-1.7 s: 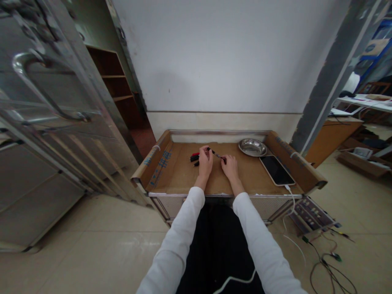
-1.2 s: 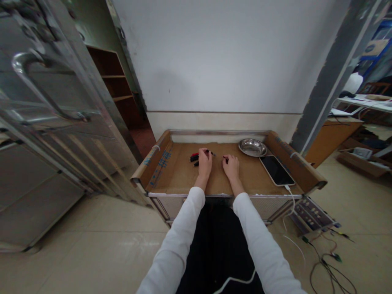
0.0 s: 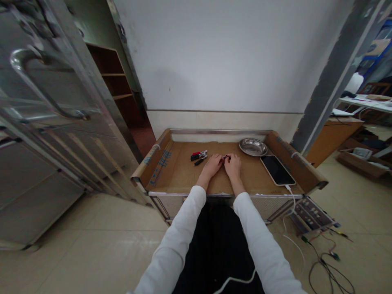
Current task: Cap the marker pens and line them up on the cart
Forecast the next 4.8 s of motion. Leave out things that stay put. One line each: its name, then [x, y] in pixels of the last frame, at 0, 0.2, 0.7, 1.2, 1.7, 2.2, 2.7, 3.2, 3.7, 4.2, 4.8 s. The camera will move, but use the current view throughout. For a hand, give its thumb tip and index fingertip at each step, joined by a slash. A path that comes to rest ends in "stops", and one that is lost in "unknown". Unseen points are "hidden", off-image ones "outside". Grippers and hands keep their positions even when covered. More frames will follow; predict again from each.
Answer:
black marker pen: [200, 161] [200, 161] [200, 161] [200, 161] [200, 161] [200, 161] [205, 160] [209, 159] [213, 157] [219, 155] [216, 154]
left hand: [221, 161]/[224, 161] [219, 159]/[221, 158] [219, 160]/[219, 160] [218, 158]/[216, 160] [216, 159]/[217, 159] [214, 159]/[215, 158] [204, 156]/[204, 156] [206, 158]/[205, 156] [211, 159]/[212, 153] [219, 156]/[217, 150] [212, 151]/[212, 147]

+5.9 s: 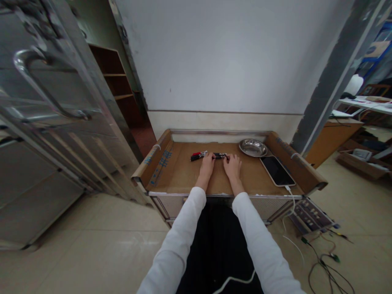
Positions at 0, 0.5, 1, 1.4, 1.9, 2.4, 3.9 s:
black marker pen: [197, 158] [197, 158] [197, 158] [197, 158] [197, 158] [197, 158] [218, 156]

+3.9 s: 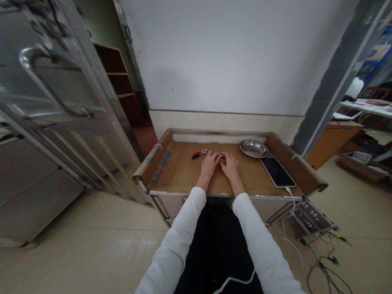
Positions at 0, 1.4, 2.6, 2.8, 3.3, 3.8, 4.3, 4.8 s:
left hand: [220, 156]/[220, 155] [210, 149]/[209, 149] [207, 149]/[207, 150] [212, 151]/[211, 153] [218, 158]/[216, 159] [220, 165]/[222, 165] [219, 161]/[221, 162] [218, 162]/[223, 160]
right hand: [224, 161]/[222, 154] [221, 160]/[218, 158] [224, 156]/[223, 156] [228, 155]/[227, 156] stops

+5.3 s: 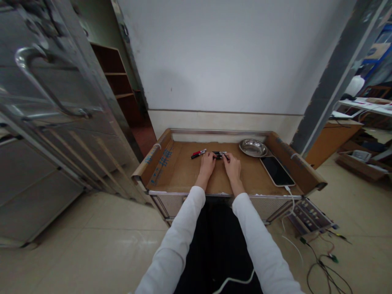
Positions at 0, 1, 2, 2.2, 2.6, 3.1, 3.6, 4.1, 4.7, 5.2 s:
left hand: [214, 159]/[216, 158] [218, 159]/[219, 160] [216, 160]/[217, 160] [215, 160]/[216, 160] [216, 161]/[215, 162] [217, 160]/[215, 162] [214, 157]/[214, 160] [209, 154]/[209, 155] [201, 158]/[201, 155] [202, 159]/[199, 155]

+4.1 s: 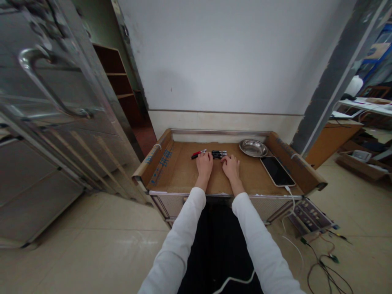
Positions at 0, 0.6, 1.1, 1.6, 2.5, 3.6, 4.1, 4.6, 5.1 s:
black marker pen: [195, 157] [195, 157] [200, 156] [204, 155] [217, 155] [221, 160] stops
left hand: [209, 154]/[209, 155] [201, 158]/[201, 155] [203, 159]/[200, 155] [200, 158]/[198, 156] [218, 154]/[214, 148] [217, 159]/[219, 158] stops
right hand: [226, 162]/[221, 162] [226, 161]/[221, 162] [226, 161]/[222, 162] [227, 161]/[222, 161] [222, 160]/[219, 157] [230, 155]/[228, 153] [223, 158]/[220, 155] [221, 162]/[218, 157] [224, 162]/[219, 156]

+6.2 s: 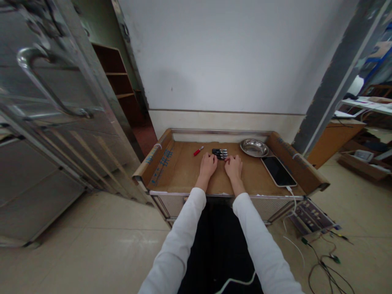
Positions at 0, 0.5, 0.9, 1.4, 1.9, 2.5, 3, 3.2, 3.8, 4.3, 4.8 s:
red marker pen: [198, 151] [198, 151] [199, 150] [208, 151] [219, 155] [218, 154] [216, 154] [215, 153] stops
left hand: [215, 157]/[216, 161] [209, 155]/[210, 154] [206, 158]/[200, 151] [204, 156]/[205, 154] [220, 155]/[217, 147] [217, 153]/[215, 149] [213, 151]/[214, 147] [210, 150]/[211, 147] [208, 150]/[209, 148] stops
right hand: [230, 161]/[226, 161] [229, 161]/[226, 161] [230, 160]/[227, 158] [227, 159]/[226, 149] [223, 160]/[220, 155] [222, 162]/[218, 157] [221, 161]/[218, 158] [220, 159]/[218, 158] stops

